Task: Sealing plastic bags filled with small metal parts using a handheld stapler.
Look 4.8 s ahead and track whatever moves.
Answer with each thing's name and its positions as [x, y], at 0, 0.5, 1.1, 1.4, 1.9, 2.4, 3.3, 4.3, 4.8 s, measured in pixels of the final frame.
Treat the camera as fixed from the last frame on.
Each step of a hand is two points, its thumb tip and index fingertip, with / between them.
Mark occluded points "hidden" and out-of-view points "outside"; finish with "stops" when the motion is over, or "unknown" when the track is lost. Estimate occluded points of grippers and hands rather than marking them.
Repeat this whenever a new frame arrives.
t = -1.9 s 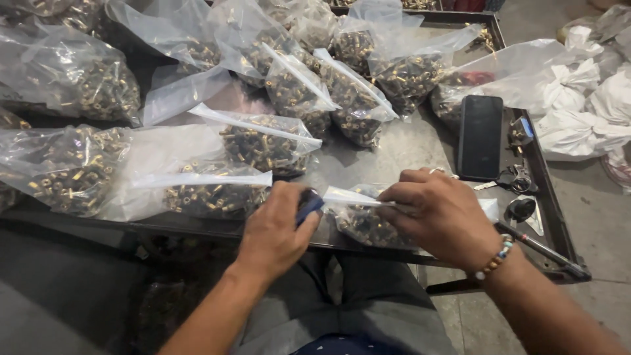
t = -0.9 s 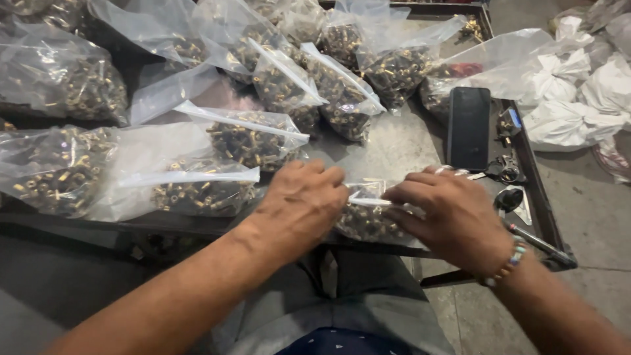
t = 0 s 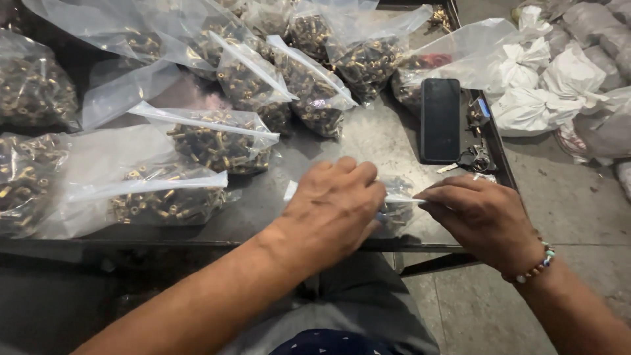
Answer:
blue handheld stapler: [380, 214] [408, 215] [378, 215] [269, 213] [271, 213] [262, 217] [247, 225] stops
clear bag of brass parts: [385, 207] [378, 207] [383, 206] [361, 198] [367, 184] [366, 182] [264, 73] stops
clear bag of brass parts: [28, 183] [28, 183] [28, 183] [28, 183] [28, 183] [28, 183] outside [185, 142] [347, 166]
left hand: [375, 224]/[370, 203] [405, 223]/[398, 205] [387, 230]/[379, 188] [282, 219]/[261, 189] [287, 221]/[265, 188] [281, 218]/[249, 165] outside outside [344, 214]/[315, 217]
right hand: [426, 209]/[422, 198] [449, 210]/[450, 198] [395, 247]/[416, 171] [367, 228]/[384, 165] [377, 193]/[379, 177] [405, 181]/[404, 173] [340, 168]/[340, 156] [297, 199]/[301, 152] [399, 180]/[403, 160]

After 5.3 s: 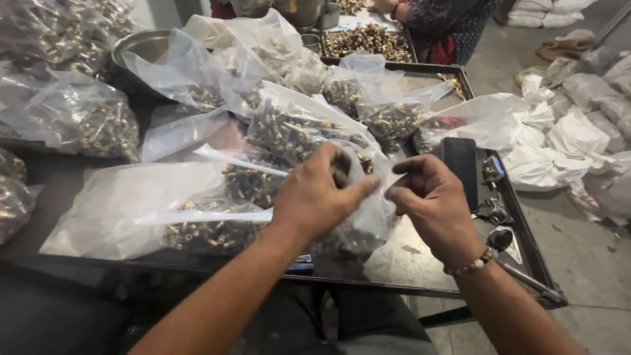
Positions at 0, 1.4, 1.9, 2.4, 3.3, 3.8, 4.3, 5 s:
clear bag of brass parts: [363, 212] [371, 258] [381, 234] [374, 237] [371, 211] [370, 212] [369, 212] [366, 223]
left hand: [376, 181]/[342, 173] [299, 265]/[293, 272] [323, 204]/[303, 196] [325, 220]/[312, 209] [329, 168]/[332, 152] [320, 161]/[326, 166] [334, 191]/[340, 161] [338, 198]/[338, 185]
right hand: [393, 187]/[397, 170] [483, 314]/[459, 304] [504, 243]/[496, 232] [474, 223]/[473, 215] [457, 189]/[439, 177] [463, 191]/[442, 199] [447, 211]/[440, 184] [420, 215]/[422, 196]

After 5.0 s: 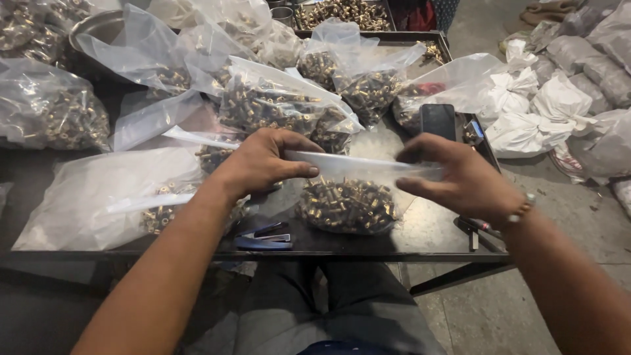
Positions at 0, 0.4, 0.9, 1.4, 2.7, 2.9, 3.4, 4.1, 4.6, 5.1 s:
blue handheld stapler: [263, 238] [263, 238] [263, 238] hidden [281, 229] [279, 219] [308, 210] [326, 204] [338, 200] [384, 209]
clear bag of brass parts: [348, 197] [345, 211] [353, 216] [342, 225] [332, 217] [335, 218] [337, 219] [356, 222] [359, 215] [378, 218]
left hand: [315, 172]/[314, 160] [307, 174]/[310, 167] [326, 208]/[325, 196] [315, 211]/[316, 211] [286, 241]/[276, 218] [294, 229]/[281, 192] [302, 198]/[304, 194] [332, 211]/[333, 198] [334, 209]/[335, 191] [373, 210]/[374, 193]
right hand: [398, 183]/[400, 165] [386, 182]/[386, 187] [384, 194]/[387, 196] [348, 221]/[349, 206] [330, 200]/[336, 196] [328, 199]/[334, 197] [333, 204]/[340, 200] [361, 207]/[368, 202] [402, 203]/[405, 198] [405, 205]/[408, 199]

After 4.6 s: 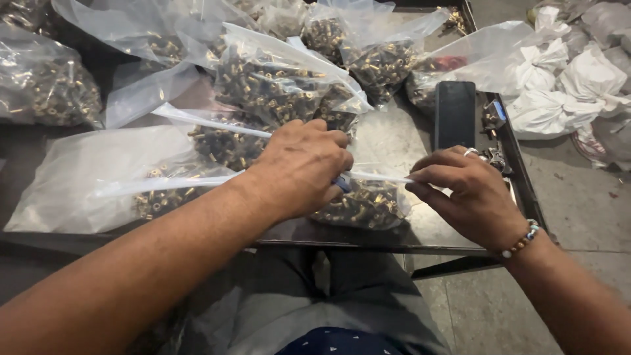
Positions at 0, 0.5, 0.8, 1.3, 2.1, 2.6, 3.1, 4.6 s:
blue handheld stapler: [340, 183] [389, 195] [394, 188] [424, 191] hidden hidden [266, 215] [266, 215]
clear bag of brass parts: [363, 200] [385, 204] [390, 202] [374, 193] [347, 196] [345, 177] [199, 100] [206, 87]
left hand: [335, 193]/[337, 173] [378, 195]/[380, 177] [391, 199]/[388, 178] [422, 196]/[418, 183] [306, 219]/[269, 163] [301, 205]/[292, 158] [189, 123]/[174, 90] outside
right hand: [411, 189]/[414, 183] [414, 190]/[419, 184] [441, 191]/[438, 175] [440, 192]/[441, 178] [358, 235]/[370, 166] [351, 219]/[362, 168] [213, 128]/[245, 86] [267, 131]/[286, 82]

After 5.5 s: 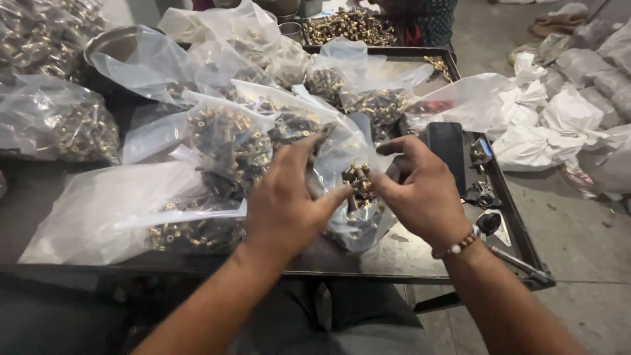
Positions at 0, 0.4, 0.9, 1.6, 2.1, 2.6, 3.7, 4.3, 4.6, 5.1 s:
clear bag of brass parts: [353, 192] [366, 253] [375, 234] [375, 247] [377, 231] [368, 231] [374, 218] [372, 221] [369, 227] [369, 227]
left hand: [348, 191]/[322, 147] [305, 284]/[301, 253] [312, 208]/[309, 196] [312, 267]/[329, 236] [323, 224]/[294, 213] [321, 225]/[321, 181] [318, 192]/[322, 191] [327, 216]/[331, 176] [323, 207]/[323, 191] [333, 210]/[337, 196]
right hand: [368, 177]/[384, 152] [458, 290]/[462, 278] [489, 232]/[496, 214] [479, 255]/[440, 240] [485, 229]/[473, 210] [463, 232]/[471, 176] [466, 205]/[454, 205] [436, 222]/[429, 184] [440, 214]/[436, 193] [401, 214]/[400, 189]

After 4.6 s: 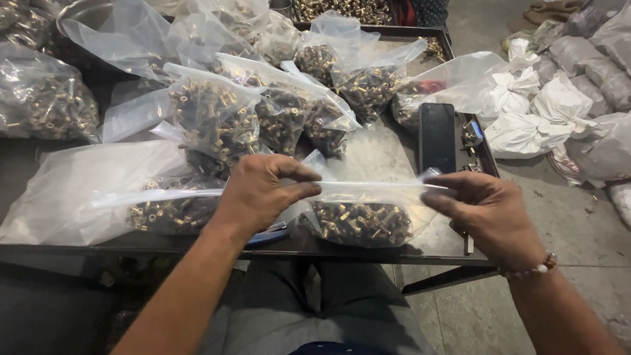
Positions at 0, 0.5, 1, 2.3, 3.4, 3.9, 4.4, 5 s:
blue handheld stapler: [266, 235] [266, 235] [266, 235] [266, 235] [293, 216] [323, 216] [351, 217] hidden
clear bag of brass parts: [362, 214] [362, 214] [363, 217] [350, 228] [349, 218] [354, 221] [364, 230] [371, 223]
left hand: [316, 192]/[316, 176] [326, 195]/[330, 182] [312, 179]/[317, 173] [336, 226]/[333, 210] [309, 230]/[298, 189] [321, 204]/[321, 205] [341, 229]/[343, 203] [352, 216]/[350, 204]
right hand: [434, 201]/[431, 180] [396, 201]/[395, 175] [402, 188]/[402, 191] [355, 228]/[357, 219] [354, 202]/[355, 199] [356, 210]/[359, 206] [363, 214]/[364, 173] [386, 218]/[387, 195]

